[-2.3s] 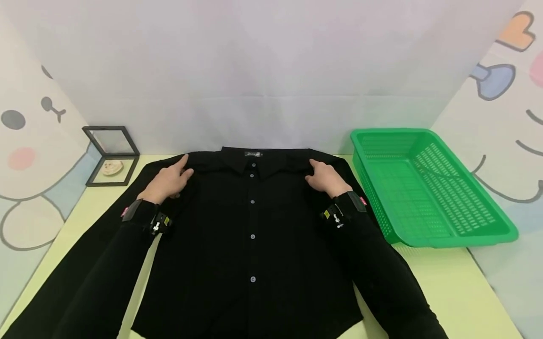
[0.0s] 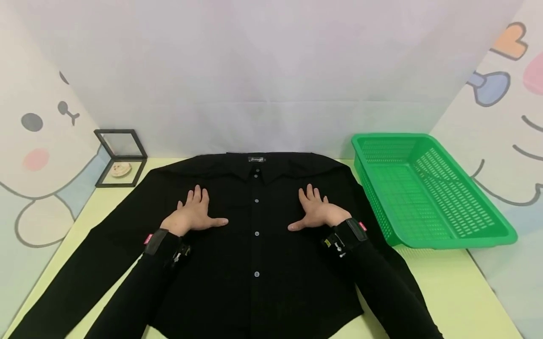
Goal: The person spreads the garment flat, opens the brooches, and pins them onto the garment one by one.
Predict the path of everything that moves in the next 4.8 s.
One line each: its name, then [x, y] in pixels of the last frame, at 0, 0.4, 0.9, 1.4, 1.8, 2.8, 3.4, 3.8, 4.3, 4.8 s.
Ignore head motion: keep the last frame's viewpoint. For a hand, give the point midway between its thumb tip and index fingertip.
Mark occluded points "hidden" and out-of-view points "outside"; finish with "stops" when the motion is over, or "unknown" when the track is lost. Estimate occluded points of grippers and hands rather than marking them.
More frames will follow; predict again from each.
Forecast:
black button-up shirt: [256, 238] [256, 239] [254, 240] [255, 240] [255, 241] [256, 240] [255, 240] [256, 239] [256, 225] [257, 221]
right hand: [297, 207] [294, 208] [297, 220] [314, 275] [316, 270] [349, 280] [342, 274] [341, 252] [345, 219] [341, 222]

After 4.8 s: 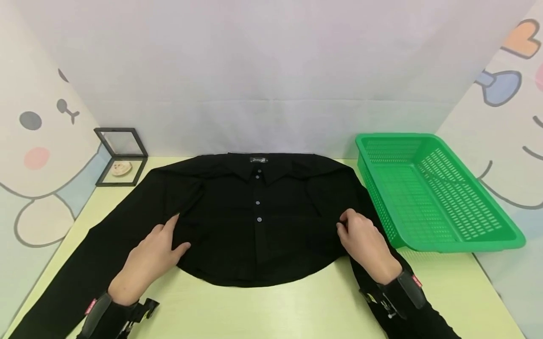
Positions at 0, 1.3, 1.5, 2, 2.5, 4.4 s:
black button-up shirt: [259, 222] [259, 222] [259, 222] [259, 228] [258, 238] [256, 243]
left hand: [187, 230] [173, 243] [168, 246] [167, 266] [162, 276] [152, 320]
right hand: [345, 223] [347, 236] [349, 240] [349, 256] [349, 267] [346, 291]

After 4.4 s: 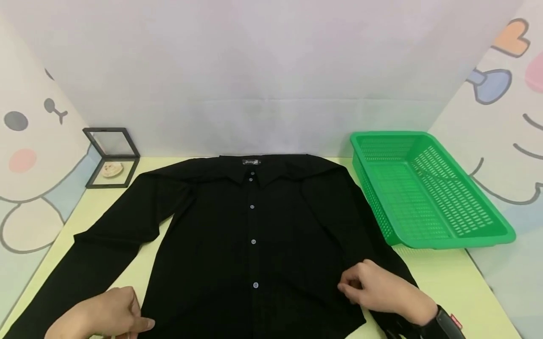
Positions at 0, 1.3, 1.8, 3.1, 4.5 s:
left hand: [147, 326] [194, 198] [187, 195] [205, 191] [164, 201]
right hand: [344, 290] [329, 208] [331, 211] [323, 196] [321, 194]

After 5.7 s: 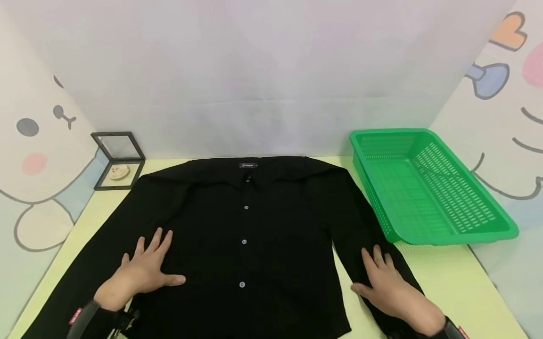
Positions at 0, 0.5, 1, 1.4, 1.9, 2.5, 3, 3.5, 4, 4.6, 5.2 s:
left hand: [184, 253] [185, 232] [193, 230] unknown
right hand: [360, 263] [321, 234] unknown

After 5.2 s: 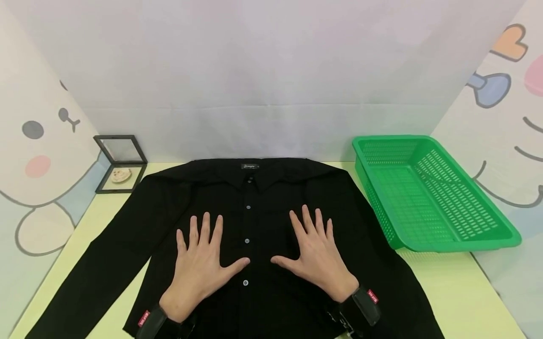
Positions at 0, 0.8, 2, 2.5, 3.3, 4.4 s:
round pin badge brooch: [120, 174] [120, 174] [128, 174] [122, 179] [127, 186] [261, 217]
left hand: [239, 236] [183, 190] [133, 180] [127, 180] [122, 193] [260, 212]

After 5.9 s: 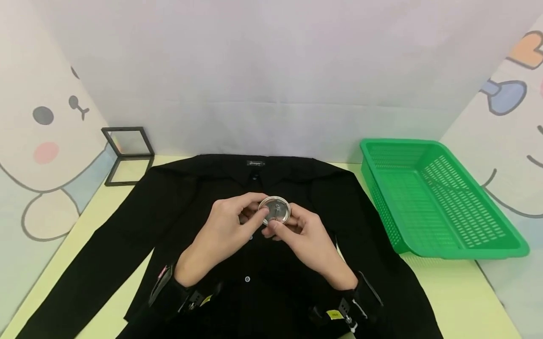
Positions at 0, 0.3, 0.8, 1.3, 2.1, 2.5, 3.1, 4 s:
round pin badge brooch: [274, 211] [272, 211] [268, 225] [267, 230] [275, 207] [275, 213] [274, 214] [278, 212]
right hand: [274, 217] [280, 215] [275, 223] [274, 225] [288, 209] stops

